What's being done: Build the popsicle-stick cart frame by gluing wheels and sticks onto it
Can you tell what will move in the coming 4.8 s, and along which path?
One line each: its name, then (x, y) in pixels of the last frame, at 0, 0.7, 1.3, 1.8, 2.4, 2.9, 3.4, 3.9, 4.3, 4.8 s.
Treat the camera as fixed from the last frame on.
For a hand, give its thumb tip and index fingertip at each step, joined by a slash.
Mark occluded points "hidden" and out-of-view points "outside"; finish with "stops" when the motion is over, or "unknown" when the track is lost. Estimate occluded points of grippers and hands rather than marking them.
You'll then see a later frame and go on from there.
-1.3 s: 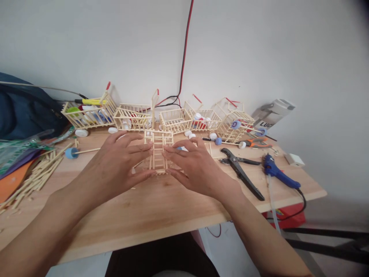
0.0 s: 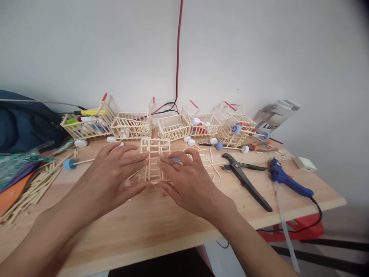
left hand: (147, 180)/(151, 165) (147, 181)/(150, 164) (147, 180)/(149, 163) (147, 180)/(149, 163) (147, 179)/(150, 163) (149, 182)/(151, 165) (149, 183)/(150, 166) (149, 183)/(150, 166) (150, 183)/(150, 166) (141, 175)/(149, 169)

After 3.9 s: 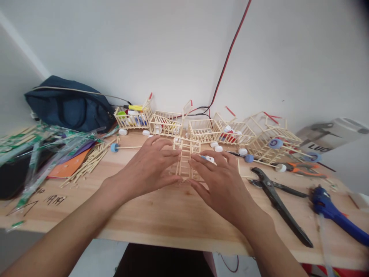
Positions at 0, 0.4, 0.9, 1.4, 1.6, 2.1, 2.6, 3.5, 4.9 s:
left hand: (181, 176)/(182, 162) (182, 177)/(183, 161) (175, 167)/(182, 163) (182, 178)/(181, 165) (183, 179)/(182, 166) (181, 179)/(180, 165) (182, 181)/(181, 167) (188, 177)/(182, 160) (182, 171)/(183, 160)

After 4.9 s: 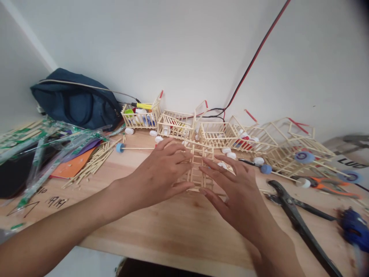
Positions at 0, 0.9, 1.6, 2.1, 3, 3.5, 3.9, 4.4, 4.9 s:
left hand: (194, 182)/(195, 169) (191, 175)/(190, 171) (186, 174)/(188, 173) (188, 177)/(189, 174) (184, 179)/(186, 177) (182, 177)/(184, 177) (188, 184)/(184, 181) (189, 184)/(184, 181) (184, 179)/(180, 181)
right hand: (204, 184)/(200, 171) (203, 184)/(200, 170) (216, 189)/(209, 175) (211, 196)/(205, 184) (211, 205)/(205, 190) (211, 208)/(205, 190) (218, 205)/(204, 190) (213, 201)/(205, 191) (215, 200)/(204, 181)

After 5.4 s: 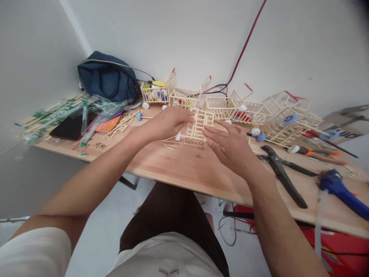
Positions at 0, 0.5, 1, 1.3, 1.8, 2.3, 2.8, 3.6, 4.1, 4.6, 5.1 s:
short wooden stick: (170, 148) (170, 148) (170, 148) (170, 148) (170, 148) (170, 148) (163, 145) (200, 104) (179, 97) (180, 102) (180, 102)
short wooden stick: (171, 145) (171, 145) (171, 145) (171, 145) (171, 145) (171, 145) (181, 133) (203, 108) (211, 109) stops
left hand: (188, 123)/(195, 125) (176, 112)/(179, 112) (170, 112)/(173, 112) (164, 115)/(167, 114) (168, 131)/(170, 133) (166, 145)/(168, 146) (157, 143)/(159, 149) (203, 110)/(198, 111) (184, 98)/(180, 98) (184, 103)/(181, 102) (184, 102)/(181, 102)
right hand: (209, 140)/(202, 133) (226, 126)/(217, 121) (235, 121)/(222, 122) (244, 123)/(229, 127) (246, 124)/(230, 127) (244, 124)/(228, 129) (242, 124)/(226, 130) (208, 108)/(205, 111) (216, 103)/(216, 107) (215, 106)/(215, 110) (213, 106)/(214, 110)

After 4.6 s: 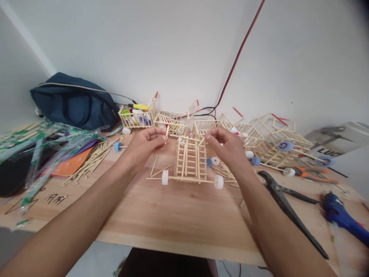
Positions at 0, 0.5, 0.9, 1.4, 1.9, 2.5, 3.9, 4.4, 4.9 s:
short wooden stick: (167, 134) (166, 134) (167, 135) (167, 134) (168, 135) (168, 134) (176, 130) (184, 132) (183, 131)
left hand: (171, 137)/(167, 134) (172, 137)/(167, 134) (171, 138)/(167, 133) (171, 139)/(168, 131) (172, 139)/(169, 131) (172, 139)/(168, 131) (184, 136)/(176, 132) (190, 135)/(183, 140) (189, 134)/(182, 138)

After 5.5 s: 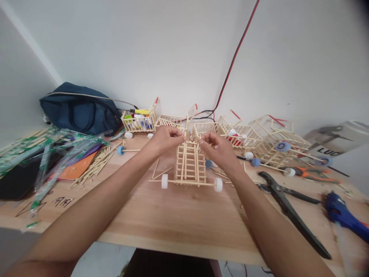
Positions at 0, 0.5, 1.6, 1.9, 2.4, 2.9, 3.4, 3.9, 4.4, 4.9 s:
short wooden stick: (185, 135) (185, 135) (189, 132) (205, 134) (228, 154) (253, 203) hidden hidden hidden hidden
short wooden stick: (197, 137) (197, 136) (202, 132) (205, 136) (233, 151) (359, 159) (317, 155) (316, 150) (311, 150) (315, 151)
left hand: (189, 140)/(183, 143) (189, 138)/(184, 141) (197, 134)/(188, 135) (216, 141)/(203, 138) (240, 160)/(224, 155) (253, 209)/(245, 212) (240, 223)/(238, 230) (238, 224)/(234, 232) stops
right hand: (201, 141)/(201, 144) (201, 141)/(201, 143) (203, 137)/(204, 138) (206, 135)/(206, 137) (230, 153)/(231, 153) outside/(360, 161) (320, 157)/(321, 159) (322, 152)/(321, 153) (316, 153)/(312, 156) (318, 154)/(315, 156)

